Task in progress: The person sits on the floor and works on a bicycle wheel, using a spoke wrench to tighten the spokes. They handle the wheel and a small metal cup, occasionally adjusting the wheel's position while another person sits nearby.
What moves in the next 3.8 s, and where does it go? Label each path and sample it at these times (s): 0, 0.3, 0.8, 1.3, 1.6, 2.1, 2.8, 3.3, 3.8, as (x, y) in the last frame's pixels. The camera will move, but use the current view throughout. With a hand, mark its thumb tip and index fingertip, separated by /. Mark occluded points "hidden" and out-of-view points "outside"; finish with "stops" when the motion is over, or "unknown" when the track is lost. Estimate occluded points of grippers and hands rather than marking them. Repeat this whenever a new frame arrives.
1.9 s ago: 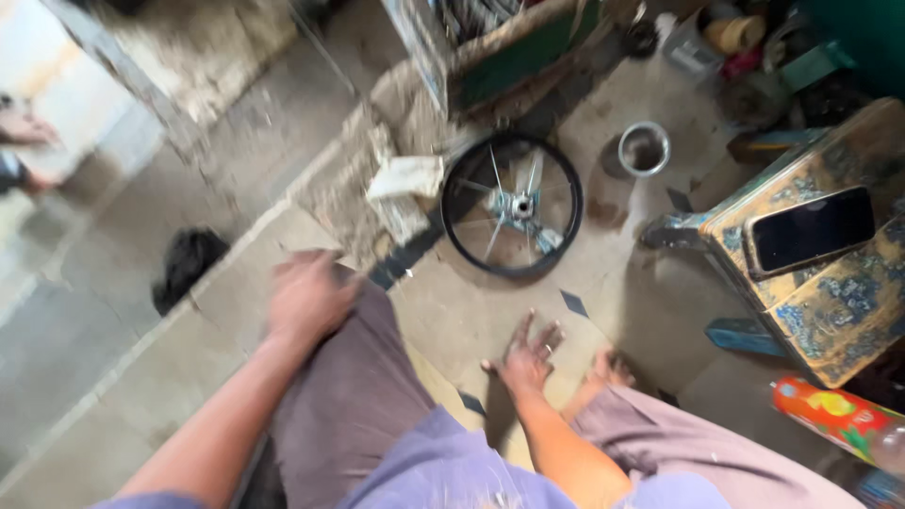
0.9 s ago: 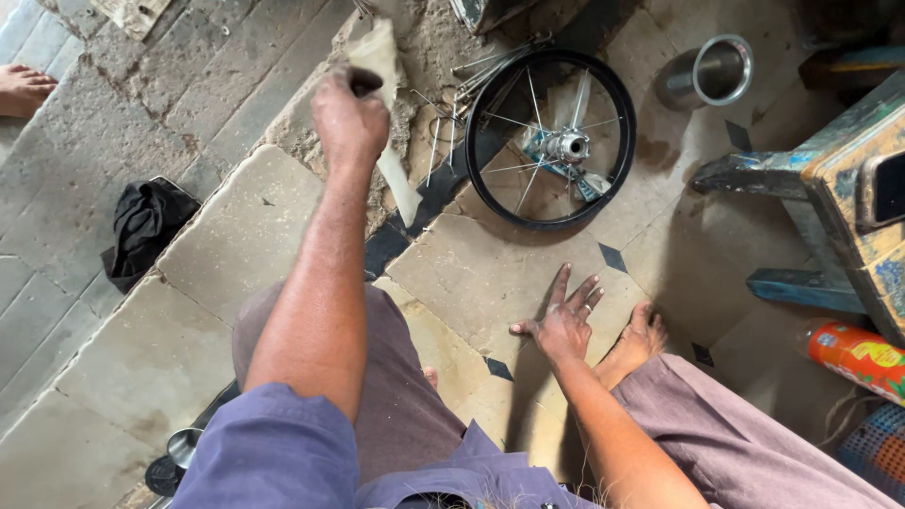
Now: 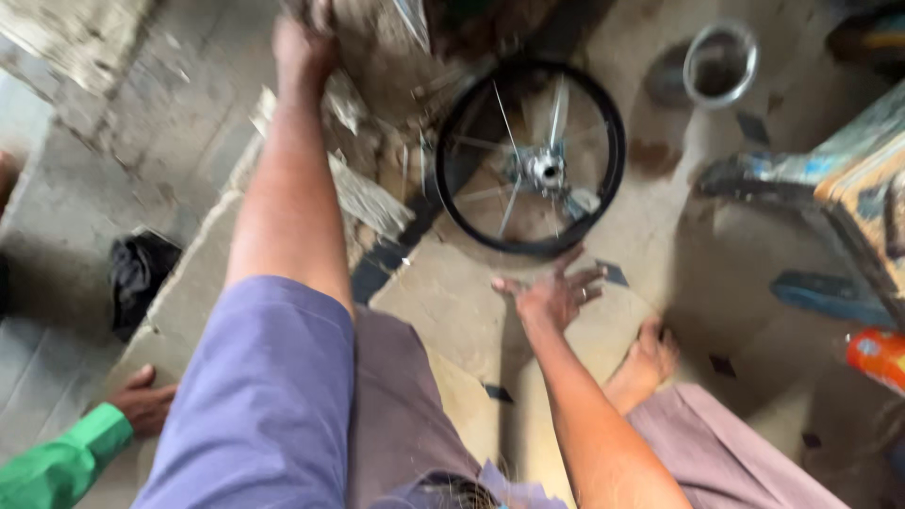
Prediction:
long translucent plastic sleeve: (361, 195) (361, 195) (361, 195) (361, 195) (361, 195) (361, 195) (361, 195) (361, 195) (387, 241)
bunch of thin wire spokes: hidden outside (450, 270) (329, 322) (254, 355) (121, 412) (101, 446) hidden hidden
left hand: (330, 3)/outside (258, 43)/(252, 27) (466, 185)/(454, 169) (317, 148)/(299, 140) (323, 143)/(307, 138) (320, 136)/(308, 122) (341, 167)/(328, 148) (293, 161)/(282, 150) (269, 161)/(267, 156)
right hand: (495, 285)/(589, 247) (498, 277)/(593, 238) (506, 281)/(607, 242) (520, 297)/(570, 285) (434, 270)/(453, 266) (466, 256)/(479, 242) (457, 223)/(463, 219) (539, 263)/(555, 256) (436, 269)/(449, 245)

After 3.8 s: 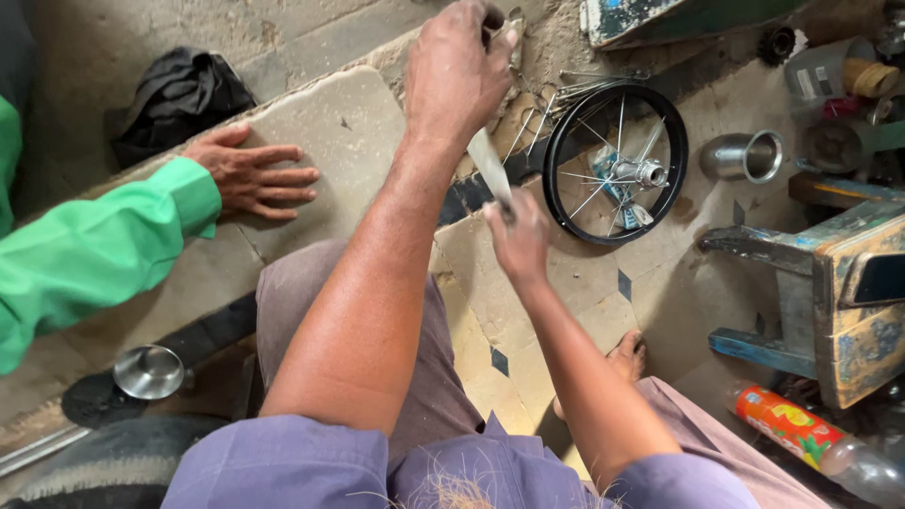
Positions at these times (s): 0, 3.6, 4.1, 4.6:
long translucent plastic sleeve: (488, 163) (676, 294) stops
bunch of short silver spokes: hidden (600, 264) (593, 292) (594, 292)
right hand: (489, 211)/(500, 198) (588, 263)/(592, 263) (590, 284)/(598, 288) (514, 249)/(532, 243)

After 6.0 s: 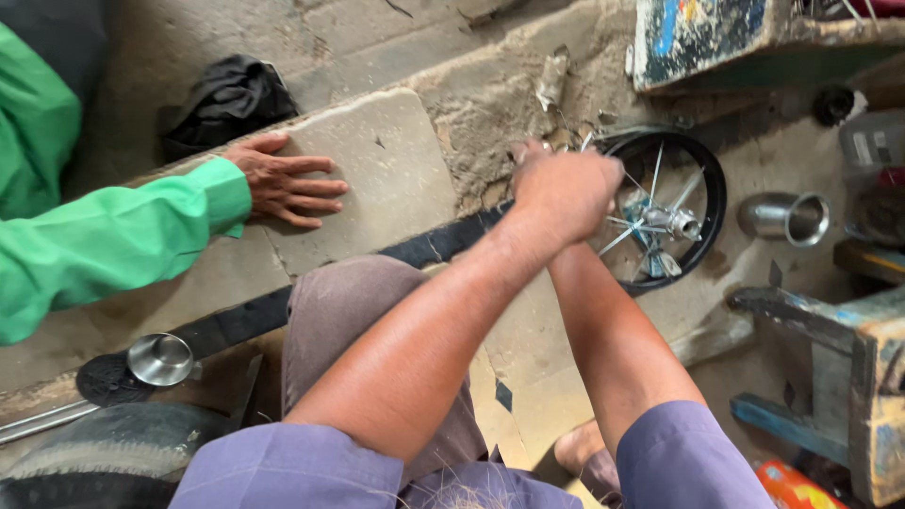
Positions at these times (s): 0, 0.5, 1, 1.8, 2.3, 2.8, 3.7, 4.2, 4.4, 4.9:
small black spoked bicycle wheel: (648, 211) (648, 211) (648, 211) (648, 211) (648, 211) (648, 211) (644, 208) (656, 220) (661, 225) (592, 195)
left hand: (590, 200)/(594, 192) (593, 111)/(578, 95) (612, 88)/(595, 73) (614, 94)/(599, 74) unknown
right hand: (524, 167)/(534, 158) (541, 164)/(543, 159) (511, 151)/(529, 146) (511, 170)/(517, 167) (586, 326)/(587, 321) (582, 318)/(590, 314) (661, 227)/(711, 215) (668, 229)/(701, 217) (682, 236)/(715, 221) (583, 242)/(621, 220)

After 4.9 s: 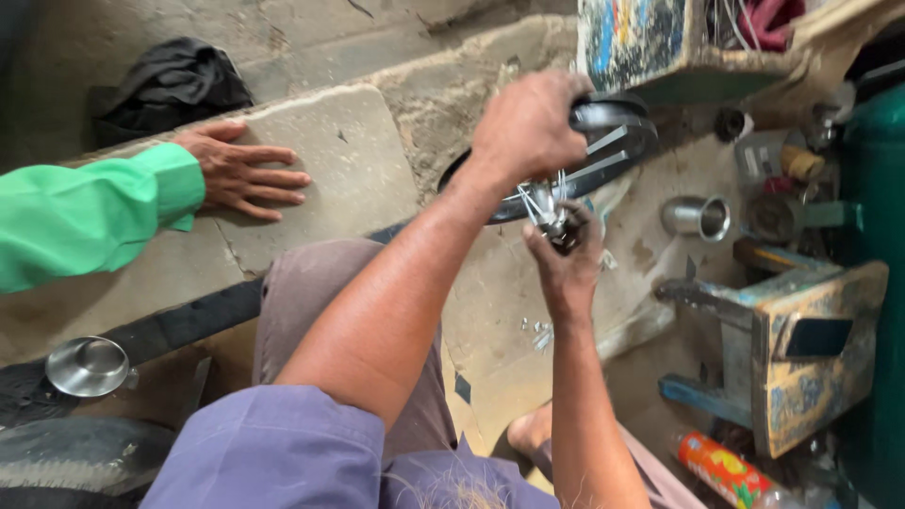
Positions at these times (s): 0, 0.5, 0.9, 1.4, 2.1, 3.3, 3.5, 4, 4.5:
small black spoked bicycle wheel: (549, 163) (550, 175) (547, 181) (555, 194) (553, 188) (563, 199) (572, 203) (574, 221) (575, 213)
left hand: (574, 136)/(585, 101) (571, 159)/(604, 125) (572, 169)/(606, 140) (576, 173)/(611, 149) (578, 163)/(612, 124) (590, 175)/(621, 128) (593, 175)/(626, 126) (599, 199)/(634, 162) (594, 171)/(626, 129)
right hand: (531, 228)/(564, 208) (565, 219)/(560, 212) (552, 224)/(555, 216) (574, 207)/(574, 206) (586, 224)/(579, 225) (536, 227)/(562, 185) (528, 241)/(550, 201) (510, 243)/(522, 219) (522, 262)/(530, 222)

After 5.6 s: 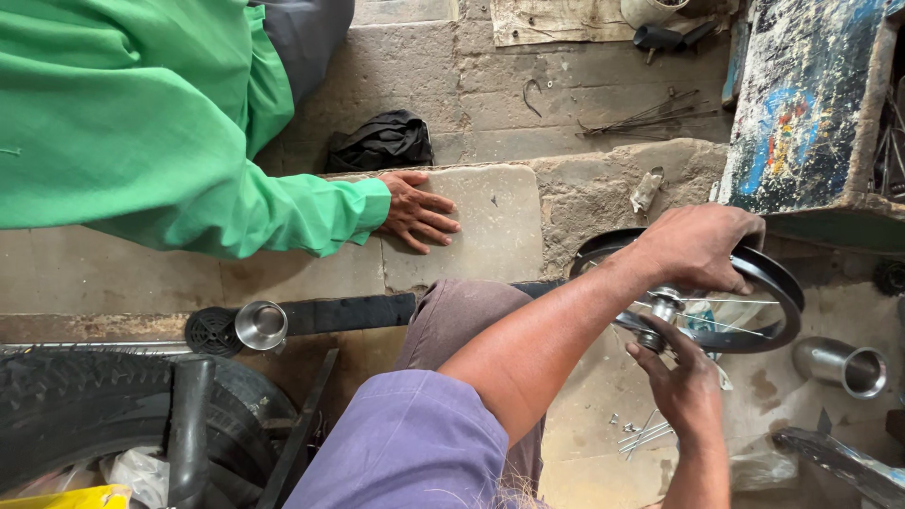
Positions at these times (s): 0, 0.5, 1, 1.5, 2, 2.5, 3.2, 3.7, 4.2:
small black spoked bicycle wheel: (687, 291) (687, 290) (692, 296) (690, 311) (687, 306) (699, 323) (705, 302) (680, 268) (749, 285)
left hand: (740, 291)/(745, 252) (743, 301)/(755, 259) (730, 305)/(760, 267) (723, 307)/(758, 276) (721, 301)/(755, 275) (718, 308)/(759, 288) (722, 291)/(754, 269) (716, 238)/(746, 217) (761, 245)/(757, 222)
right hand: (631, 350)/(650, 318) (624, 339)/(649, 305) (641, 334)/(670, 314) (634, 340)/(644, 330) (637, 345)/(646, 336) (639, 352)/(643, 340) (625, 343)/(641, 311) (629, 330)/(642, 306) (690, 347)/(717, 322)

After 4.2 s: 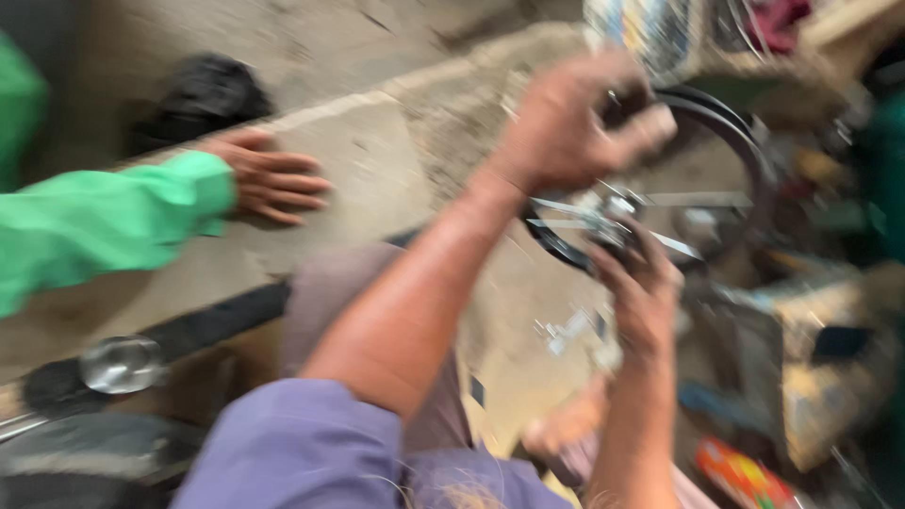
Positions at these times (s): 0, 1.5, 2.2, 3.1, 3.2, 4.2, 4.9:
small black spoked bicycle wheel: (643, 187) (549, 209) (475, 205) (493, 215) (495, 210) (490, 202) (488, 202)
left hand: (650, 146)/(643, 116) (548, 224)/(558, 208) (487, 226)/(488, 208) (466, 226)/(478, 215) (465, 222)/(478, 212) (489, 202)/(496, 192) (498, 228)/(520, 203)
right hand: (597, 260)/(618, 225) (559, 254)/(575, 223) (503, 264)/(504, 251) (545, 250)/(546, 240) (546, 248)/(548, 238) (514, 275)/(542, 264) (524, 277)/(545, 268)

